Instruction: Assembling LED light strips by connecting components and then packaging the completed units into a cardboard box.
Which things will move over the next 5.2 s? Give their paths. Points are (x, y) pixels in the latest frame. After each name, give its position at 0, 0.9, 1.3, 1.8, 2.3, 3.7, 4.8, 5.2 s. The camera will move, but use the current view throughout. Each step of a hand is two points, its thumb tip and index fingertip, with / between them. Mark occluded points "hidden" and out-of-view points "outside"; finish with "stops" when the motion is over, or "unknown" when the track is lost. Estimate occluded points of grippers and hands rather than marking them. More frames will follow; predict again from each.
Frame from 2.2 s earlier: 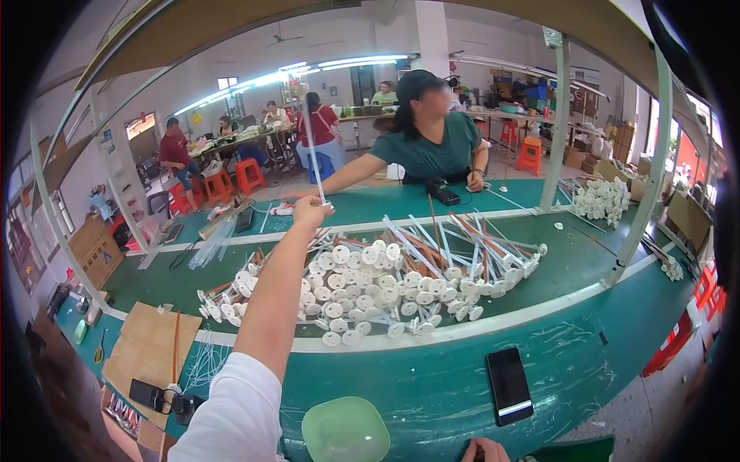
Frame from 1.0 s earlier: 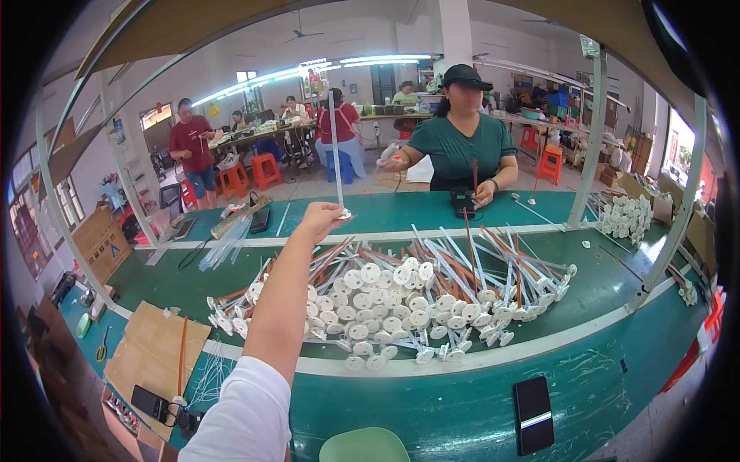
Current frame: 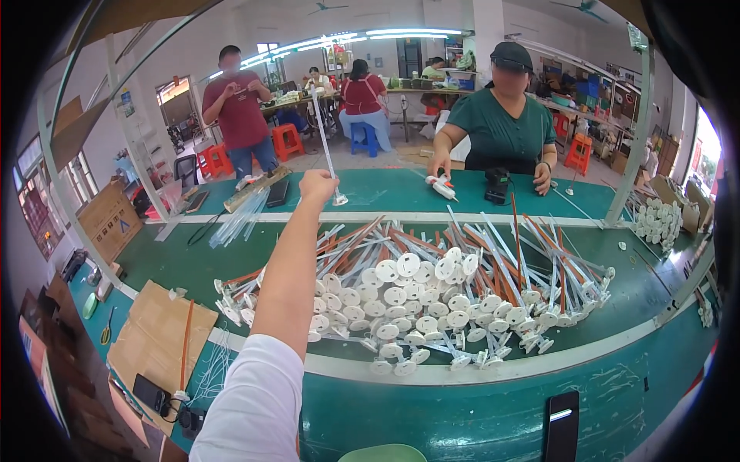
LED strip with round white base: (326, 148) (352, 176) (338, 166) (338, 166) hidden hidden hidden hidden
LED strip with round white base: hidden hidden hidden hidden (332, 365) (323, 358) (270, 443) outside
left hand: (340, 181)/(338, 179) (367, 182)/(365, 179) (334, 188)/(333, 174) unknown

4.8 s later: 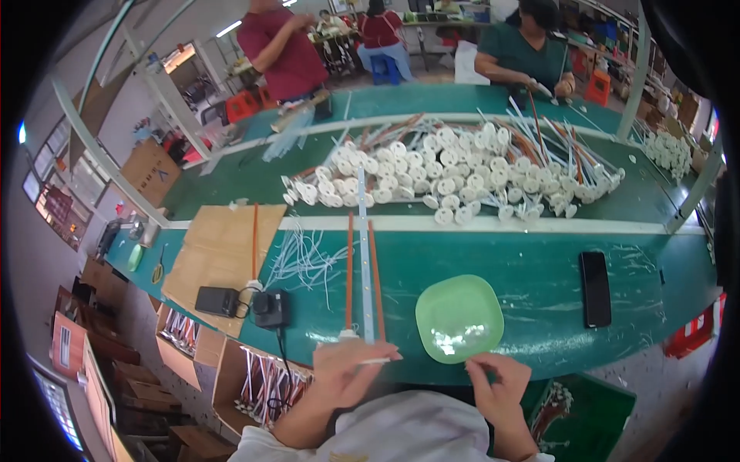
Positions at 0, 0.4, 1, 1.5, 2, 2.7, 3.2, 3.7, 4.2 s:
LED strip with round white base: (365, 266) (403, 290) (396, 280) (395, 283) (390, 283) (401, 276) (405, 291) (411, 278) (375, 217)
left hand: (383, 361)/(389, 348) (421, 392)/(423, 372) (413, 377)/(408, 364) (415, 376)/(409, 364) (416, 373)/(408, 359) (423, 371)/(417, 360) (431, 364)/(425, 359) (442, 366)/(436, 355) (405, 318)/(415, 297)
right hand: (474, 364)/(478, 359) (431, 388)/(450, 370) (423, 382)/(425, 378) (431, 380)/(431, 379) (433, 374)/(431, 374) (433, 374)/(433, 372) (437, 365)/(439, 364) (448, 366)/(452, 365) (447, 353)/(443, 295)

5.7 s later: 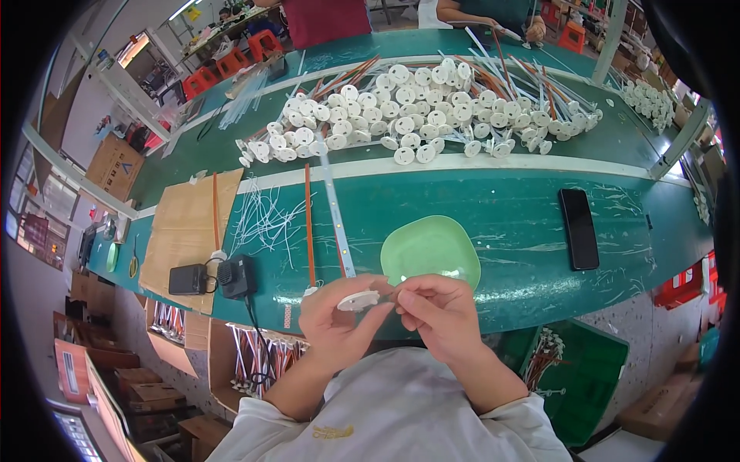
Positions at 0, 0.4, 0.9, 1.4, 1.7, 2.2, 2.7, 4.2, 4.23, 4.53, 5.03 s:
LED strip with round white base: (335, 216) (325, 207) (341, 214) (302, 227) (295, 254) (311, 229) (336, 227) (354, 214) (352, 217) (315, 244) (271, 289)
left hand: (386, 305)/(376, 278) (380, 302)/(365, 280) (383, 312)/(370, 295) (367, 307)/(373, 262) (374, 313)/(376, 279) (393, 305)/(393, 274) (370, 338)/(373, 319) (379, 317)/(382, 281) (375, 317)/(381, 281) (373, 322)/(382, 297) (380, 334)/(379, 307)
right hand: (405, 293)/(400, 287) (402, 300)/(401, 296) (402, 309)/(400, 310) (412, 300)/(409, 300) (408, 305)/(404, 304) (421, 300)/(418, 295) (529, 271)/(531, 269) (391, 319)/(394, 314) (391, 317)/(393, 312) (395, 320)/(397, 317) (393, 329)/(394, 325)

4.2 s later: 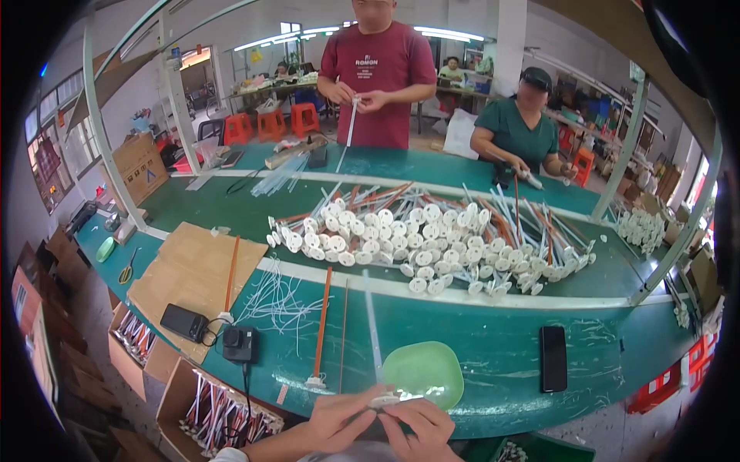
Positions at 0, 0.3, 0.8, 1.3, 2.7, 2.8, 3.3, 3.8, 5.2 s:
LED strip with round white base: (373, 331) (337, 345) (288, 370) (293, 403) (309, 363) (320, 361) (387, 335) (392, 344) (297, 365)
left hand: (372, 412)/(387, 386) (369, 416)/(384, 398) (375, 426)/(381, 406) (374, 428)/(377, 413) (375, 425)/(386, 402) (377, 430)/(387, 403) (392, 417)/(391, 395) (389, 418)/(391, 398) (382, 436)/(391, 405)
right hand: (388, 414)/(393, 411) (392, 417)/(396, 415) (390, 424)/(392, 421) (392, 424)/(391, 426) (380, 427)/(389, 416) (377, 432)/(386, 420) (390, 409)/(405, 394) (388, 413)/(404, 397) (398, 425)/(393, 422)

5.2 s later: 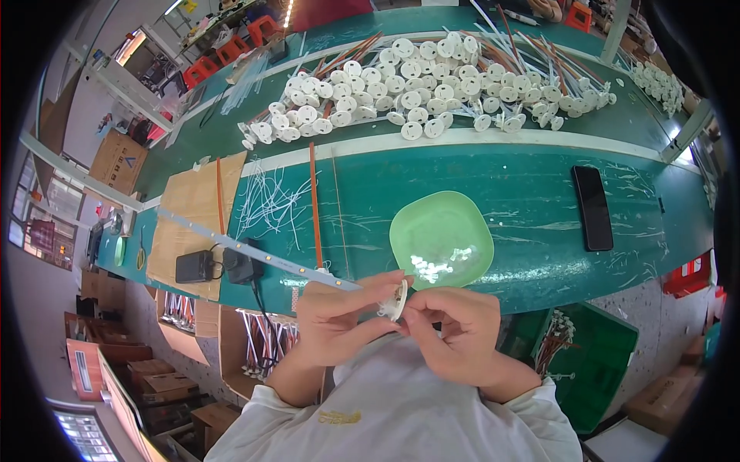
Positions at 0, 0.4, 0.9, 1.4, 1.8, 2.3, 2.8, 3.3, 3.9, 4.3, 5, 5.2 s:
LED strip with round white base: (272, 260) (266, 282) (267, 284) (267, 272) (250, 281) (253, 263) (246, 265) (247, 211) (356, 209) (335, 200) stops
left hand: (396, 328)/(397, 283) (396, 321)/(386, 273) (391, 322)/(380, 278) (389, 321)/(386, 294) (371, 305)/(364, 281) (354, 304)/(341, 273) (346, 309)/(336, 280) (316, 267)/(302, 223) (385, 298)/(369, 288) (371, 293)/(359, 278) (357, 297)/(332, 271) (357, 296)/(333, 273)
right hand: (415, 310)/(407, 307) (427, 309)/(420, 306) (417, 306)/(409, 305) (408, 303)/(404, 308) (400, 301)/(395, 305) (369, 283)/(363, 281) (366, 289)/(360, 291) (433, 256)/(431, 247) (464, 249)/(465, 241) (435, 102)/(439, 95) (476, 153)/(480, 154) (479, 154)/(483, 154)

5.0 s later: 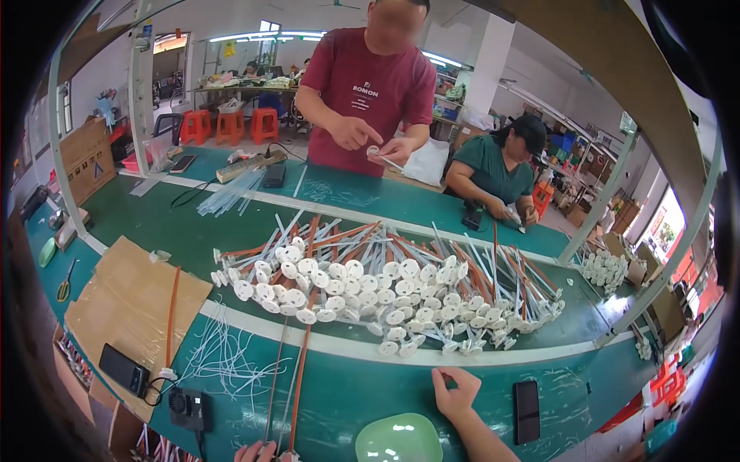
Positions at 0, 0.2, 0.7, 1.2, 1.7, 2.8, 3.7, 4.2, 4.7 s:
LED strip with round white base: (391, 163) (391, 163) (391, 163) (391, 163) (391, 163) (440, 218) (450, 456) (415, 438) (370, 441)
left hand: outside/(293, 455) outside/(293, 455) outside/(297, 453) outside/(296, 455) outside/(299, 457) outside/(292, 454) outside outside outside
right hand: (438, 371)/(442, 372) (440, 371)/(444, 372) (438, 365)/(441, 363) (410, 364)/(413, 356) (410, 329)/(419, 307) (440, 227)/(442, 223) (451, 427)/(445, 423) outside outside

